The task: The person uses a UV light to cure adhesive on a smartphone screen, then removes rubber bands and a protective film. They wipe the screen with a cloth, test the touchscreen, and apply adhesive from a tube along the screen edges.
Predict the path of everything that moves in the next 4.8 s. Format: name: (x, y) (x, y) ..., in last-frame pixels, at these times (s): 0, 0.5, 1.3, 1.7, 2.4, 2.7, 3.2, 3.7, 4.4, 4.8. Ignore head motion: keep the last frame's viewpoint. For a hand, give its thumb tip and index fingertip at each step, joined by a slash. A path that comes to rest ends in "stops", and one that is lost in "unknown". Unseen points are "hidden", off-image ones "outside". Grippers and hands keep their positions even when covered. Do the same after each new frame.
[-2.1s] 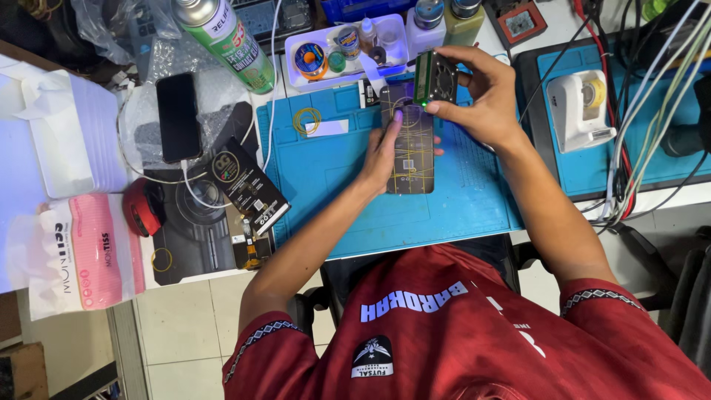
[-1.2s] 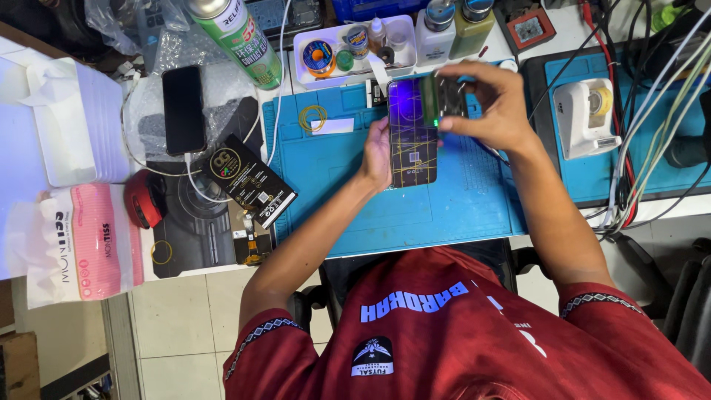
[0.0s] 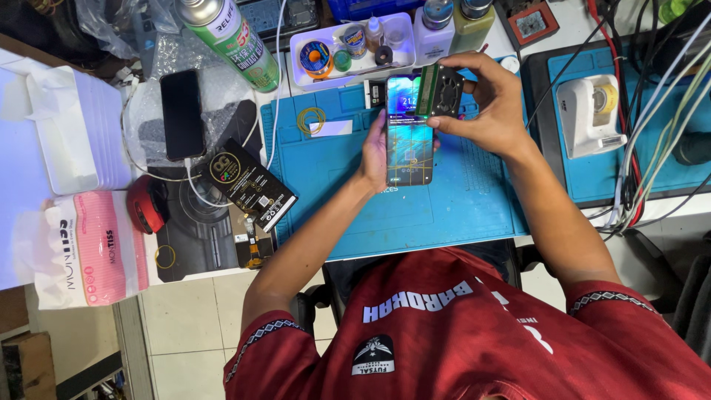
green and black UV lamp with fan: (440, 93) (448, 84) (458, 77) (459, 75) (428, 123) (456, 64) (467, 52) (454, 76) (436, 116) (427, 116)
left hand: (381, 110)/(428, 119) (382, 110)/(428, 119) (380, 111)/(429, 117) (380, 109)/(430, 115) (380, 108)/(417, 107) (380, 109)/(429, 115) (383, 115)/(429, 117) (382, 113)/(427, 118) (383, 114)/(422, 114) (384, 108)/(423, 113)
right hand: (430, 122)/(442, 63) (435, 114)/(455, 53) (446, 105)/(468, 46) (447, 103)/(471, 44) (430, 153)/(423, 98) (442, 91)/(469, 34) (453, 80)/(484, 27) (447, 103)/(461, 47) (441, 145)/(432, 88) (431, 145)/(423, 90)

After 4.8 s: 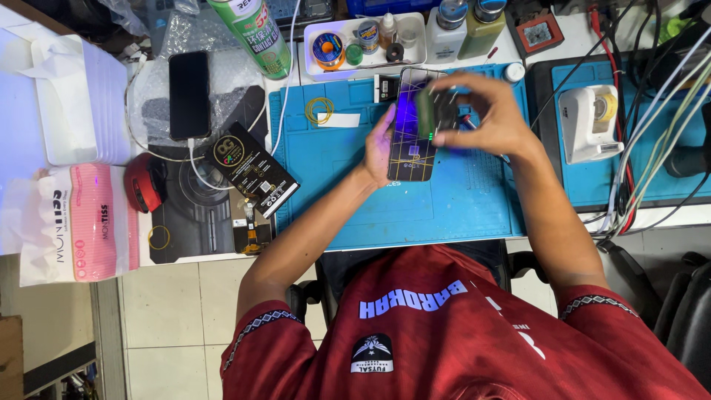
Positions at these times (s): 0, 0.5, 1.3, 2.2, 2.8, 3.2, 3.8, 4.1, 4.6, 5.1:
smartphone wrapped in rubber bands: (413, 126) (417, 124) (414, 125) (412, 123) (411, 121) (414, 121) (416, 123) (410, 121) (411, 120) (399, 114)
green and black UV lamp with fan: (437, 113) (461, 78) (437, 131) (447, 97) (440, 110) (461, 71) (450, 91) (463, 80) (438, 114) (433, 124)
left hand: (391, 105)/(429, 113) (394, 105)/(437, 118) (404, 111)/(433, 113) (399, 102)/(435, 120) (395, 102)/(434, 117) (397, 104)/(438, 107) (400, 108)/(445, 113) (388, 100)/(439, 100) (390, 101)/(430, 104) (376, 90)/(425, 92)
right hand: (438, 142)/(435, 87) (451, 103)/(467, 50) (447, 155)/(435, 105) (447, 124)/(449, 74) (445, 134)/(446, 86) (453, 95)/(473, 44) (445, 118)/(456, 63) (450, 103)/(466, 53) (447, 138)/(444, 88) (437, 150)/(431, 98)

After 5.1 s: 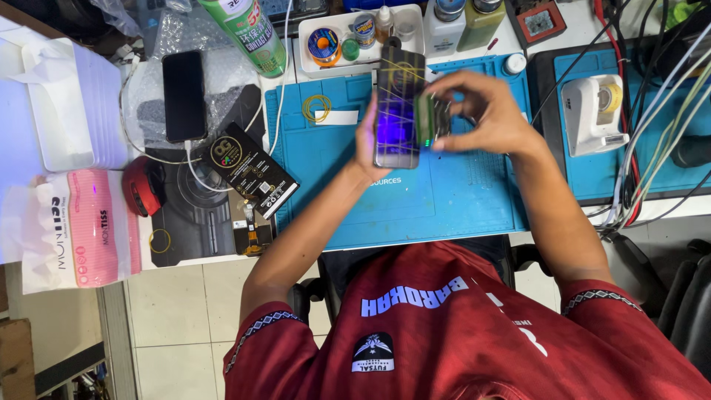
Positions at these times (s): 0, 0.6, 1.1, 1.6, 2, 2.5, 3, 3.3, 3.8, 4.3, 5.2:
smartphone wrapped in rubber bands: (398, 110) (418, 125) (409, 117) (393, 108) (419, 128) (403, 114) (404, 113) (406, 114) (405, 114) (402, 112) (395, 111)
green and black UV lamp with fan: (432, 120) (461, 68) (447, 86) (421, 149) (464, 60) (444, 98) (435, 124) (476, 53) (436, 101) (428, 110) (423, 128)
left hand: (374, 86)/(425, 86) (397, 102)/(449, 105) (385, 96)/(433, 97) (367, 95)/(419, 89) (399, 107)/(452, 111) (375, 96)/(424, 95) (379, 95)/(419, 96) (380, 96)/(438, 96) (379, 98)/(419, 92) (376, 98)/(416, 100) (368, 96)/(409, 86)
right hand: (437, 147)/(430, 93) (446, 93)/(468, 38) (442, 111)/(451, 56) (434, 176)/(410, 128) (450, 88)/(473, 31) (444, 123)/(449, 68) (441, 152)/(431, 100) (462, 82)/(488, 23) (441, 126)/(434, 78) (435, 142)/(424, 98) (431, 155)/(413, 117)

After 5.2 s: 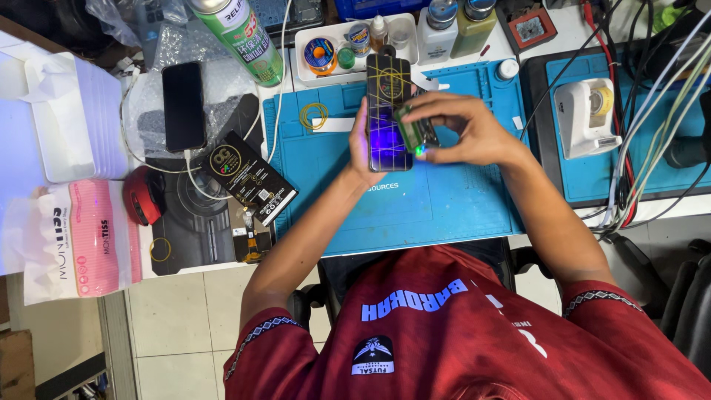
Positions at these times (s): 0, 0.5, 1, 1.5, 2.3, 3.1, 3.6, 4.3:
smartphone wrapped in rubber bands: (390, 114) (406, 124) (395, 116) (391, 114) (392, 114) (395, 114) (395, 117) (405, 125)
green and black UV lamp with fan: (418, 130) (454, 68) (427, 112) (420, 130) (419, 137) (421, 126) (421, 126) (436, 103)
left hand: (363, 100)/(404, 90) (384, 108)/(432, 108) (372, 103)/(406, 110) (365, 102)/(405, 91) (366, 102)/(406, 95) (372, 102)/(409, 98) (371, 99)/(414, 100) (383, 102)/(429, 109)
right hand: (426, 157)/(408, 120) (440, 97)/(464, 36) (426, 141)/(424, 86) (427, 159)/(413, 106) (427, 164)/(411, 113) (426, 154)/(416, 100) (427, 154)/(418, 100) (435, 131)/(437, 78)

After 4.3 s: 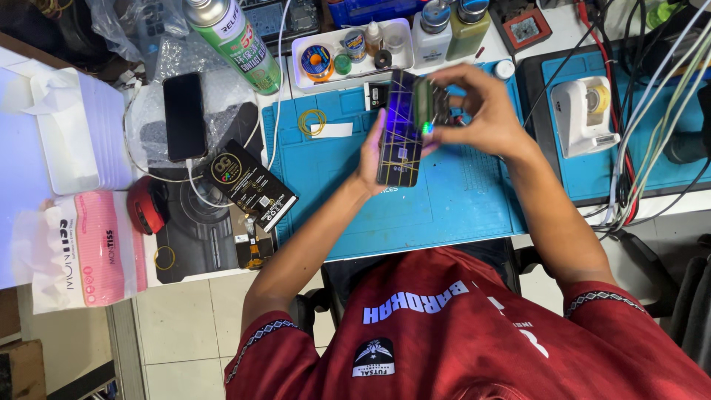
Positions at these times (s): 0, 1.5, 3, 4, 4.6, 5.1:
smartphone wrapped in rubber bands: (402, 129) (421, 143) (414, 133) stops
green and black UV lamp with fan: (431, 107) (482, 110) (473, 95) (478, 84) stops
left hand: (380, 107)/(426, 112) (389, 129)/(435, 123) (382, 118)/(433, 114) stops
right hand: (431, 134)/(431, 82) (471, 136)/(498, 73) (461, 121)/(489, 52) (463, 113)/(493, 44) stops

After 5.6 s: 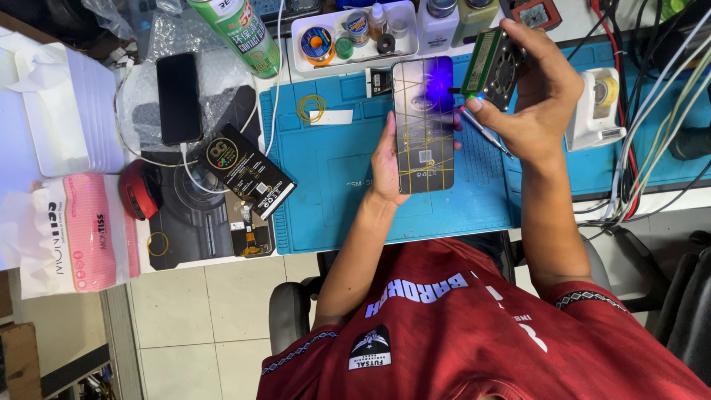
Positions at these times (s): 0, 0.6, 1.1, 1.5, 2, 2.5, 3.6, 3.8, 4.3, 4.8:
smartphone wrapped in rubber bands: (424, 124) (427, 126) (429, 128) (429, 129) (428, 131) (427, 131) (423, 135) (425, 135) (426, 138) (428, 143)
green and black UV lamp with fan: (492, 69) (491, 69) (481, 70) (473, 65) (475, 63) (475, 65) (473, 68) (472, 68) (468, 75) (440, 117)
left hand: (388, 111)/(444, 108) (391, 115)/(444, 113) (393, 115)/(449, 113) (393, 117)/(445, 111) (392, 116)/(447, 111) (391, 117)/(442, 109) (385, 113)/(443, 112) (386, 114)/(447, 110) (390, 114)/(450, 111) (389, 118)/(424, 137)
right hand: (468, 100)/(508, 31) (469, 101)/(509, 32) (457, 105)/(491, 32) (450, 108)/(476, 26) (453, 109)/(479, 23) (452, 111)/(478, 25) (453, 113)/(476, 31) (453, 113)/(476, 31) (449, 117)/(467, 36) (440, 154)/(428, 82)

